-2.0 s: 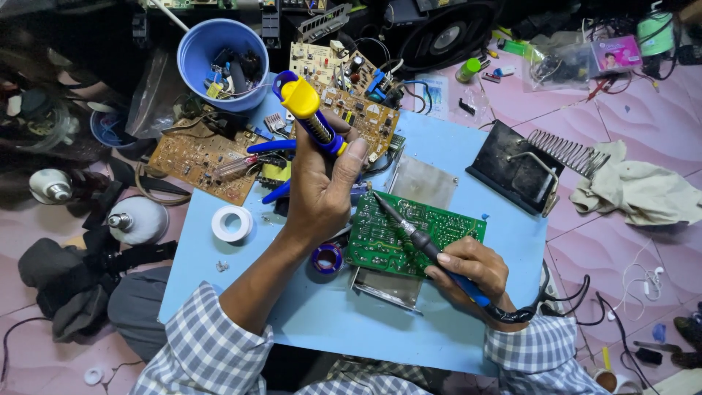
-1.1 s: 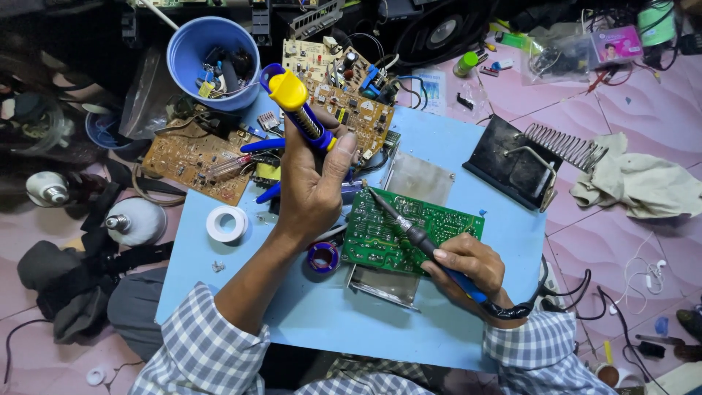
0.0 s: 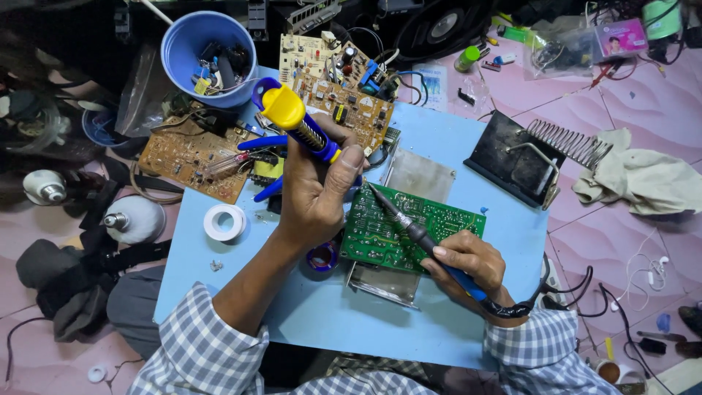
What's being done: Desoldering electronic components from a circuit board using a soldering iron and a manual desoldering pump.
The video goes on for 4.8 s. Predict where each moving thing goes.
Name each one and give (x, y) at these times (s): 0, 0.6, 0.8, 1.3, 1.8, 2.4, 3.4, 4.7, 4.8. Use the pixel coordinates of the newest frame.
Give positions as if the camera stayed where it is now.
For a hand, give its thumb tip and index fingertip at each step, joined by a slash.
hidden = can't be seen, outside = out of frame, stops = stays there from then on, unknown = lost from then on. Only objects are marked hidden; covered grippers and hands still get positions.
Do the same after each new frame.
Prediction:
blue and yellow desoldering pump: (301, 125) (329, 135) (328, 135) (327, 135) (327, 134) (266, 118) (272, 126) (279, 106) (279, 106)
left hand: (355, 151)/(349, 137) (370, 158)/(363, 147) (368, 160)/(362, 148) (369, 157)/(363, 145) (369, 159)/(360, 146) (324, 134)/(313, 121) (296, 146)/(310, 148) (324, 128)/(312, 109) (325, 127)/(312, 109)

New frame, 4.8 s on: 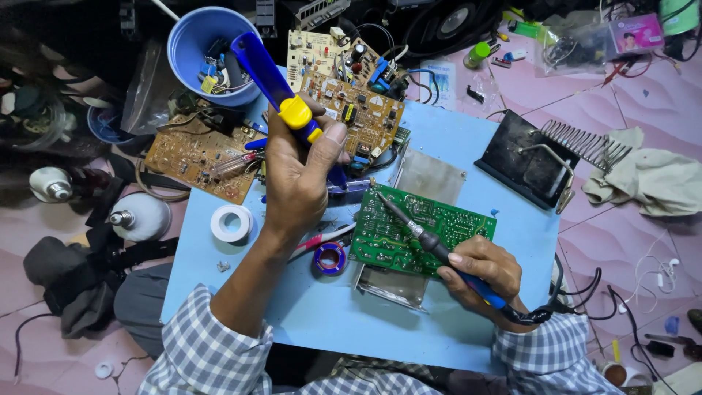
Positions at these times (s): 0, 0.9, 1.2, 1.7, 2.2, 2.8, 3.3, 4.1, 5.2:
blue and yellow desoldering pump: (291, 108) (253, 226) (290, 247) (297, 276) (320, 215) (336, 197) (352, 175) (343, 131) (371, 168)
purple solder wire spool: (329, 259) (329, 259) (329, 259) (299, 255) hidden hidden hidden hidden hidden
left hand: (338, 130)/(323, 111) (284, 240)/(274, 231) (312, 270)/(298, 248) (306, 285)/(305, 260) (322, 225)/(317, 212) (341, 206)/(336, 183) (353, 203)/(359, 169) (355, 153)/(365, 143) (350, 196)/(351, 188)

